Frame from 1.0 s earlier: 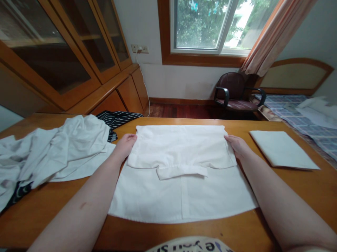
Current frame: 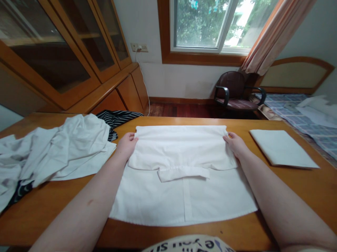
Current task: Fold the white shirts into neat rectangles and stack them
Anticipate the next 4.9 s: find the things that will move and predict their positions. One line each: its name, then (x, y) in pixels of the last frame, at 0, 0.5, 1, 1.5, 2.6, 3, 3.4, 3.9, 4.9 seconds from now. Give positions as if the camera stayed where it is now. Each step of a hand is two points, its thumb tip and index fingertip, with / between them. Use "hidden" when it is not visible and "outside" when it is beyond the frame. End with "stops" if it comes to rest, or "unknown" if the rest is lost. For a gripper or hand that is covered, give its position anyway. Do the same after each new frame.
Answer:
left hand: (138, 139)/(137, 135) (137, 138)/(135, 137) (136, 138)/(134, 137) (146, 142)/(144, 132) (134, 140)/(135, 138) (133, 141)/(133, 141) (134, 154)/(128, 155) (132, 162)/(121, 162) (143, 141)/(141, 137)
right hand: (224, 136)/(224, 134) (224, 137)/(224, 138) (226, 136)/(224, 140) (221, 136)/(222, 129) (230, 138)/(227, 139) (229, 139)/(229, 143) (227, 151)/(237, 157) (233, 162)/(244, 164) (224, 144)/(225, 138)

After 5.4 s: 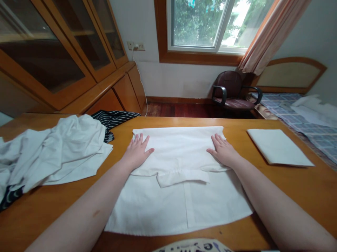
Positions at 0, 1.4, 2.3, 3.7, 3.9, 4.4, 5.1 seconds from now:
white collared shirt: (179, 174) (179, 173) (181, 173) (178, 159) (178, 161) (180, 150) (180, 152)
left hand: (153, 148)/(148, 137) (143, 135)/(134, 129) (139, 154)/(145, 146) (140, 140)/(140, 134) (141, 146)/(142, 137) (141, 142)/(138, 138) (140, 138)/(138, 135)
right hand: (207, 148)/(212, 137) (213, 134)/(219, 126) (218, 143)/(217, 142) (216, 140)/(214, 139) (216, 142)/(215, 141) (221, 135)/(223, 134) (222, 133)/(222, 130)

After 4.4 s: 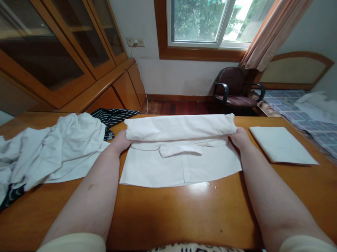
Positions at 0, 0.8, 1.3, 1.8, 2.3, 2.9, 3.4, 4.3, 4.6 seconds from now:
white collared shirt: (180, 148) (180, 150) (179, 153) (181, 155) (180, 153) (179, 157) (177, 159) (187, 144) (190, 139)
left hand: (140, 140)/(138, 136) (139, 136)/(138, 133) (135, 144)/(133, 143) (121, 136)/(125, 132) (194, 185)/(195, 167) (184, 164)/(184, 152) (180, 181)/(178, 167) (142, 137)/(137, 138) (144, 135)/(140, 142)
right hand: (223, 133)/(224, 131) (223, 131)/(223, 128) (227, 142)/(228, 142) (237, 142)/(232, 139) (196, 157)/(187, 146) (200, 172)/(190, 161) (202, 160)/(200, 149) (207, 148)/(209, 136) (206, 141)/(210, 133)

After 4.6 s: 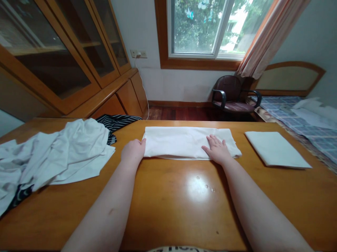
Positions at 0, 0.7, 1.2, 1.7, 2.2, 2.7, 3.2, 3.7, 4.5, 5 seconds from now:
white collared shirt: (189, 143) (188, 140) (189, 140) (186, 140) (183, 142) (183, 146) (182, 146) (183, 148) stops
left hand: (145, 139)/(141, 146) (143, 139)/(141, 136) (146, 137)/(143, 134) (146, 138)/(142, 137) (136, 143)/(137, 141) (138, 138)/(138, 139) (137, 139)/(136, 139) (164, 149)/(160, 136) (155, 142)/(147, 134) (155, 142)/(149, 134)

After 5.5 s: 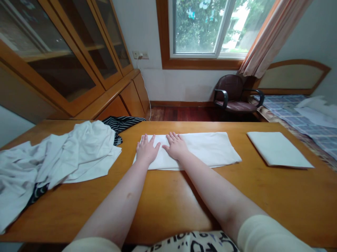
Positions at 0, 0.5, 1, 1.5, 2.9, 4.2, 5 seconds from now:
left hand: (159, 143)/(153, 136) (159, 143)/(153, 136) (192, 151)/(191, 141) (163, 155)/(162, 144) (140, 148)/(138, 149) (141, 147)/(142, 148) (136, 146)/(136, 146)
right hand: (162, 145)/(167, 135) (212, 144)/(219, 136) (212, 143)/(220, 136) (212, 144)/(219, 136) (228, 142)/(230, 146) (222, 141)/(229, 147) (225, 141)/(228, 147)

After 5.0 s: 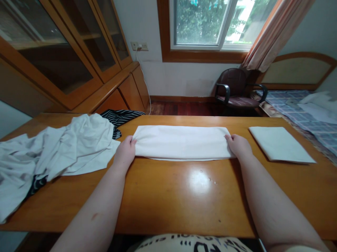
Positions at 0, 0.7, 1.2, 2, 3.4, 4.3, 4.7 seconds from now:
left hand: (135, 140)/(135, 140) (134, 142)/(133, 140) (133, 142)/(133, 143) (177, 148)/(175, 135) (162, 138)/(158, 130) (151, 139)/(145, 131) (151, 138)/(145, 130)
right hand: (227, 136)/(229, 142) (226, 136)/(227, 142) (224, 138)/(226, 138) (183, 145)/(186, 132) (206, 139)/(214, 130) (165, 150)/(171, 136) (198, 147)/(207, 136)

